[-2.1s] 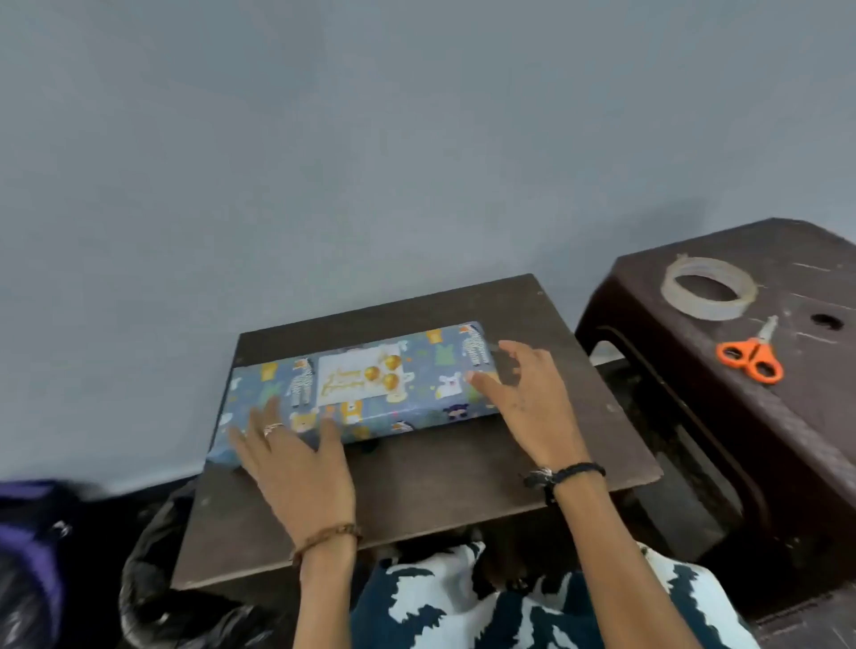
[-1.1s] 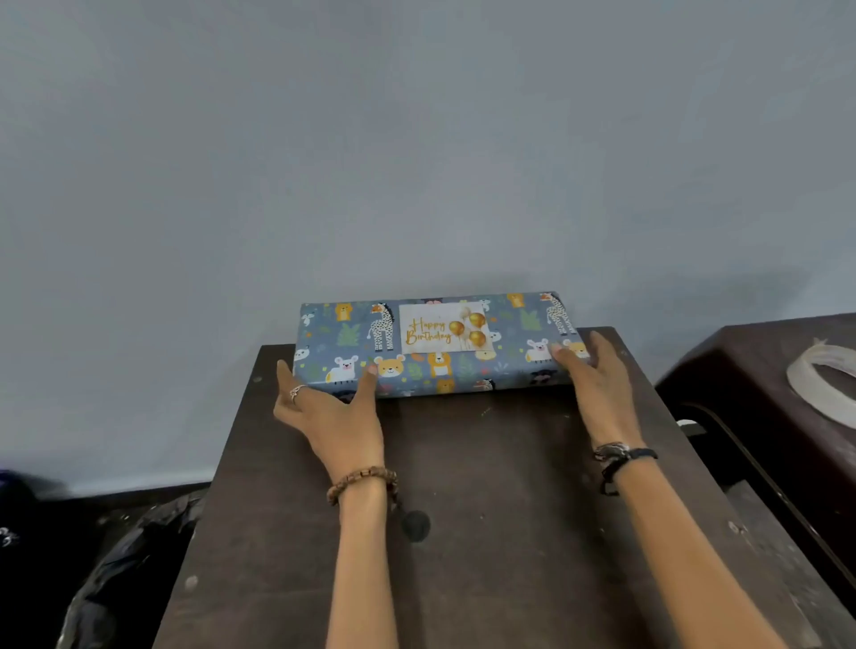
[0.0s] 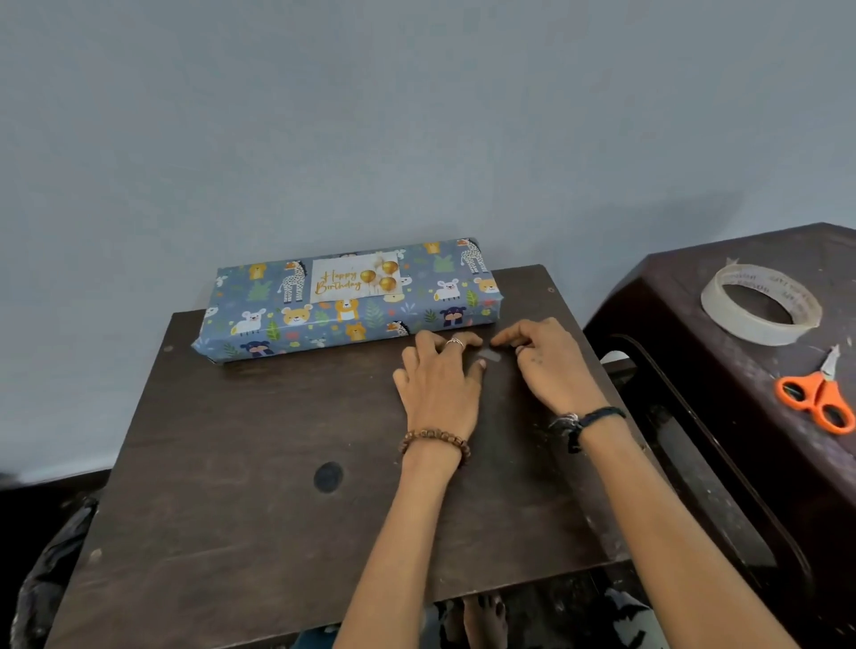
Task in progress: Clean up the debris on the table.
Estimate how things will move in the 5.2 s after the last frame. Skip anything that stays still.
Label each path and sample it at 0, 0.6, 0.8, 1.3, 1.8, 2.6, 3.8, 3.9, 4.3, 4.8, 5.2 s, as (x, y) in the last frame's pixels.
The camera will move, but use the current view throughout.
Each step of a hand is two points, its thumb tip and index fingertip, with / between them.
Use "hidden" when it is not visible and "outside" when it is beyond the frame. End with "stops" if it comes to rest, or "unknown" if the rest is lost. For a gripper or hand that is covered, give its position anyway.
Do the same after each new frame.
left hand: (480, 351)/(474, 330) (470, 354)/(477, 346) (462, 362)/(472, 342) (465, 365)/(479, 349) (496, 344)/(476, 334) (497, 346)/(485, 339) (302, 461)/(313, 464) (243, 492)/(255, 495) (178, 530)/(204, 510) (377, 503)/(377, 515) (406, 505)/(411, 504)
right hand: (528, 348)/(492, 338) (528, 340)/(495, 332) (525, 339)/(493, 333) (525, 337)/(494, 330) (523, 338)/(497, 329) (528, 337)/(499, 328) (361, 445)/(370, 405) (312, 503)/(330, 434) (410, 548)/(425, 469) (411, 521)/(397, 499) (399, 514)/(384, 503)

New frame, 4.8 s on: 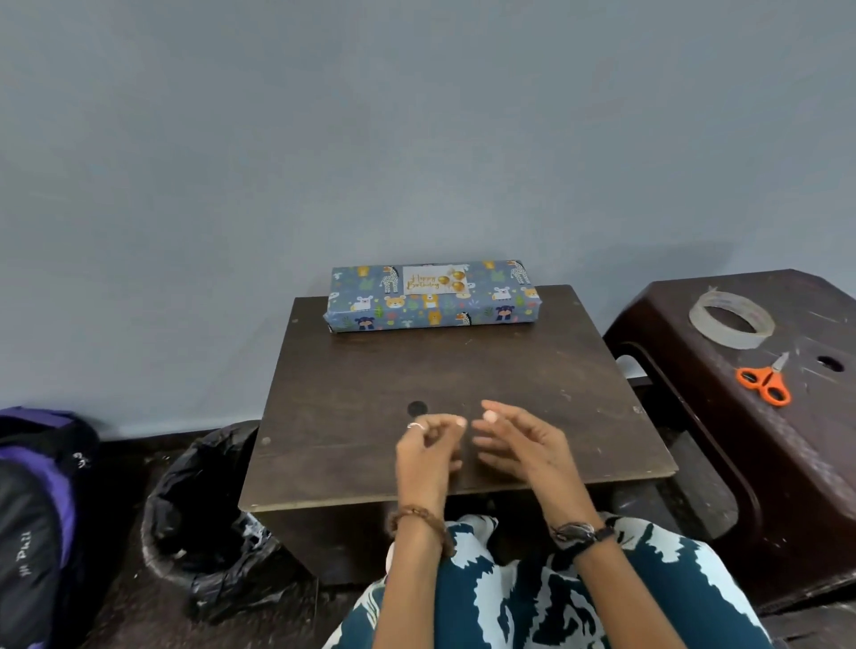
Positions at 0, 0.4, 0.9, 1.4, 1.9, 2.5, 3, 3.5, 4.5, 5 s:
small scrap of clear tape: hidden hidden hidden hidden hidden hidden (203, 429) (200, 449) (209, 455) hidden
left hand: (457, 419)/(460, 422) (480, 417)/(484, 415) (453, 406)/(462, 420) (366, 393)/(301, 379) (238, 433)/(237, 421) (154, 507)/(143, 494) (144, 527)/(135, 516) (159, 526)/(149, 517) (203, 498)/(207, 482) (202, 498)/(206, 483)
right hand: (486, 420)/(475, 411) (480, 414)/(471, 406) (474, 421)/(463, 408) (362, 384)/(375, 371) (304, 389)/(322, 372) (248, 404)/(239, 397) (211, 425)/(198, 422) (203, 449)/(196, 426) (212, 448)/(198, 447) (214, 454)/(195, 439)

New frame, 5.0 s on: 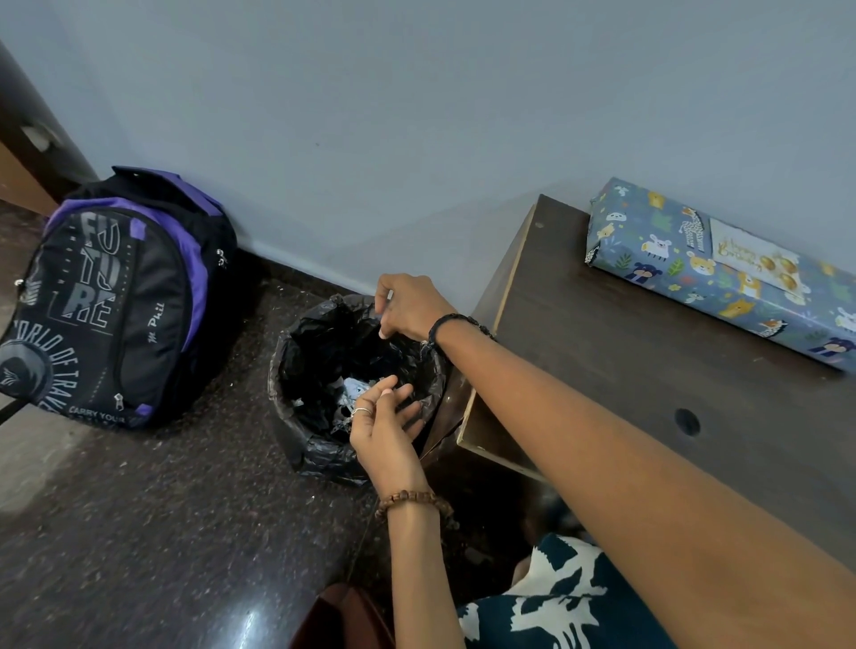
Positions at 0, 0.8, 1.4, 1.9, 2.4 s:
blue gift-wrapped birthday box: (736, 273) (736, 273) (736, 273) (740, 269) (755, 311)
left hand: (383, 388)/(396, 375) (416, 351)/(424, 343) (750, 362)/(768, 401) (657, 240)/(579, 222) (646, 279)/(592, 272)
right hand: (385, 335)/(380, 312) (416, 292)/(407, 292) (804, 397)/(816, 370) outside outside

